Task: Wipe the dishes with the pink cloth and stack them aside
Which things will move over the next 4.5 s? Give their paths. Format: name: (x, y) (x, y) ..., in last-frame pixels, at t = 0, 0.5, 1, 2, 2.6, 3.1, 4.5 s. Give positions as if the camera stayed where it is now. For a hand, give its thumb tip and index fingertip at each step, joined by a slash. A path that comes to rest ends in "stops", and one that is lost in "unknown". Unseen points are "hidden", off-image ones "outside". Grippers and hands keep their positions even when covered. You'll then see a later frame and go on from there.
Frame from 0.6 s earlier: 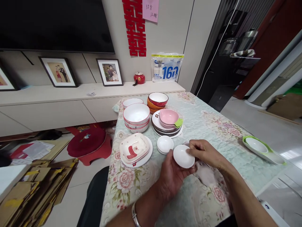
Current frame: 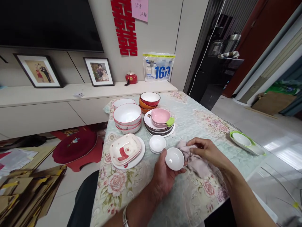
pink cloth: (194, 160) (182, 161) (179, 155) (194, 160) (190, 153) (182, 154) (188, 167)
small white dish: (175, 159) (175, 155) (176, 154) (181, 154) (183, 157) (177, 156) (181, 160)
left hand: (167, 148)/(178, 151) (173, 149)/(175, 143) (173, 149)/(175, 145) (176, 151)/(181, 149) (188, 161)/(183, 162) (185, 161)/(184, 160) (185, 162)/(184, 163)
right hand: (190, 150)/(188, 147) (177, 152)/(172, 147) (184, 158)/(173, 158) (183, 155)/(181, 153) (183, 143)/(180, 142) (177, 150)/(173, 152) (181, 146)/(181, 153)

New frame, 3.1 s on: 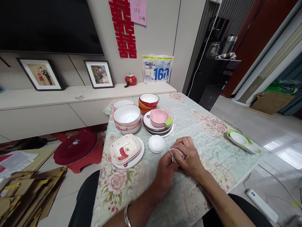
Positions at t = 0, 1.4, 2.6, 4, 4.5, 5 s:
pink cloth: (179, 153) (185, 165) hidden (190, 165) (181, 155) (181, 158)
small white dish: (176, 155) (179, 158) hidden (182, 160) (179, 159) (175, 153)
left hand: (182, 159)/(182, 158) (183, 160)/(182, 161) (186, 164)/(185, 162) (186, 165)/(183, 165) (184, 165)/(184, 165) (175, 152)/(176, 149)
right hand: (175, 149)/(171, 151) (179, 145)/(179, 152) (175, 150)/(172, 153) (182, 140)/(178, 145) (179, 144)/(175, 148) unknown

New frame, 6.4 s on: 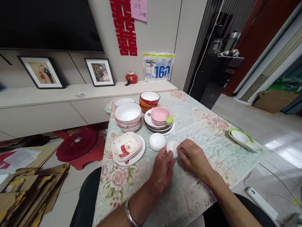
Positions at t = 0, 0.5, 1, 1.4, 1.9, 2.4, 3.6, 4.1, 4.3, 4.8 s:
pink cloth: (181, 155) (180, 153) (184, 157) (188, 159) (187, 163) (190, 164) hidden (180, 151) (181, 154) (183, 163)
small white dish: (173, 149) (173, 149) (177, 152) (178, 151) (179, 155) (181, 155) hidden (178, 157) stops
left hand: (175, 151)/(175, 145) (178, 152)/(177, 150) (181, 158)/(180, 157) (182, 156)/(180, 155) (184, 157)/(183, 155) (184, 161)/(183, 161) (185, 162)/(182, 163) (184, 163)/(182, 162) stops
right hand: (181, 150)/(178, 151) (179, 150)/(175, 150) (183, 142)/(180, 143) (183, 140)/(178, 140) (182, 142)/(178, 142) (183, 139)/(178, 141) (176, 148)/(172, 148) (182, 143)/(176, 142) (178, 146)/(173, 145) (179, 145)/(175, 145)

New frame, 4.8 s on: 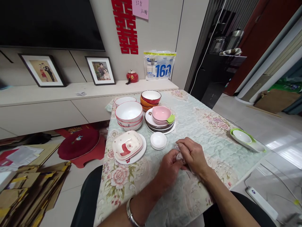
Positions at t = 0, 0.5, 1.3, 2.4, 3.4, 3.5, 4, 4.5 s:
pink cloth: (184, 162) (190, 167) (188, 163) (190, 166) (190, 164) (191, 164) (180, 153) (182, 162)
small white dish: (180, 156) (183, 152) (181, 155) (181, 151) (176, 153) (176, 151) (176, 156) (174, 150)
left hand: (187, 161)/(185, 159) (186, 160)/(184, 158) (187, 157)/(184, 157) (184, 155)/(181, 152) (173, 145)/(180, 145) (171, 144)/(179, 143) (171, 144)/(182, 149) (178, 149)/(175, 140)
right hand: (180, 144)/(176, 145) (187, 136)/(181, 140) (183, 140)/(179, 142) (185, 136)/(180, 140) (179, 154)/(174, 149) (184, 149)/(177, 145) (178, 151)/(175, 149) (178, 154)/(177, 157)

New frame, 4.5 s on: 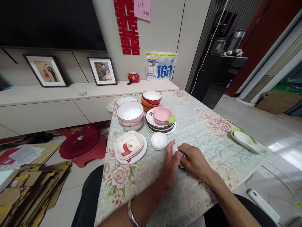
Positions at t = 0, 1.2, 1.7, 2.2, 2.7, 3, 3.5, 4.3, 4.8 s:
pink cloth: (183, 163) (190, 171) (185, 170) (185, 165) (186, 165) (188, 168) (184, 167) (186, 164) (199, 163)
small white dish: (175, 151) (176, 152) (175, 152) (176, 154) (176, 153) (175, 152) (176, 155) (175, 150) (183, 152)
left hand: (179, 150)/(175, 141) (177, 149)/(177, 141) (177, 149)/(176, 141) (177, 148)/(180, 144) (177, 147)/(180, 143) (175, 147)/(175, 142) (176, 147)/(179, 148) (175, 146)/(176, 142) (181, 152)/(181, 152)
right hand: (179, 154)/(178, 158) (177, 157)/(177, 160) (179, 150)/(175, 151) (178, 149)/(175, 148) (177, 148)/(176, 146) (176, 155)/(172, 155) (178, 149)/(173, 149) (179, 160)/(174, 158) (191, 151)/(188, 145)

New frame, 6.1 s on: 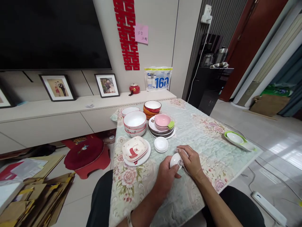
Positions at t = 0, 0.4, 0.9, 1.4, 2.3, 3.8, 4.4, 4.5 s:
pink cloth: (183, 161) (177, 165) (179, 166) (176, 167) (179, 167) (167, 171) (167, 176) (165, 176)
small white dish: (176, 161) (168, 168) (172, 167) (169, 165) (168, 163) (165, 173) (163, 164) (162, 164)
left hand: (181, 164)/(181, 161) (175, 169)/(174, 168) (176, 173)/(175, 172) (174, 170)/(173, 168) (166, 160)/(168, 155) (162, 160)/(167, 158) (159, 158)/(165, 156) (157, 158)/(164, 156)
right hand: (180, 149)/(177, 149) (174, 160)/(172, 155) (177, 154)/(172, 154) (175, 155)/(170, 153) (174, 162)/(174, 156) (168, 168)/(161, 164) (163, 182)/(157, 171) (163, 183)/(157, 175)

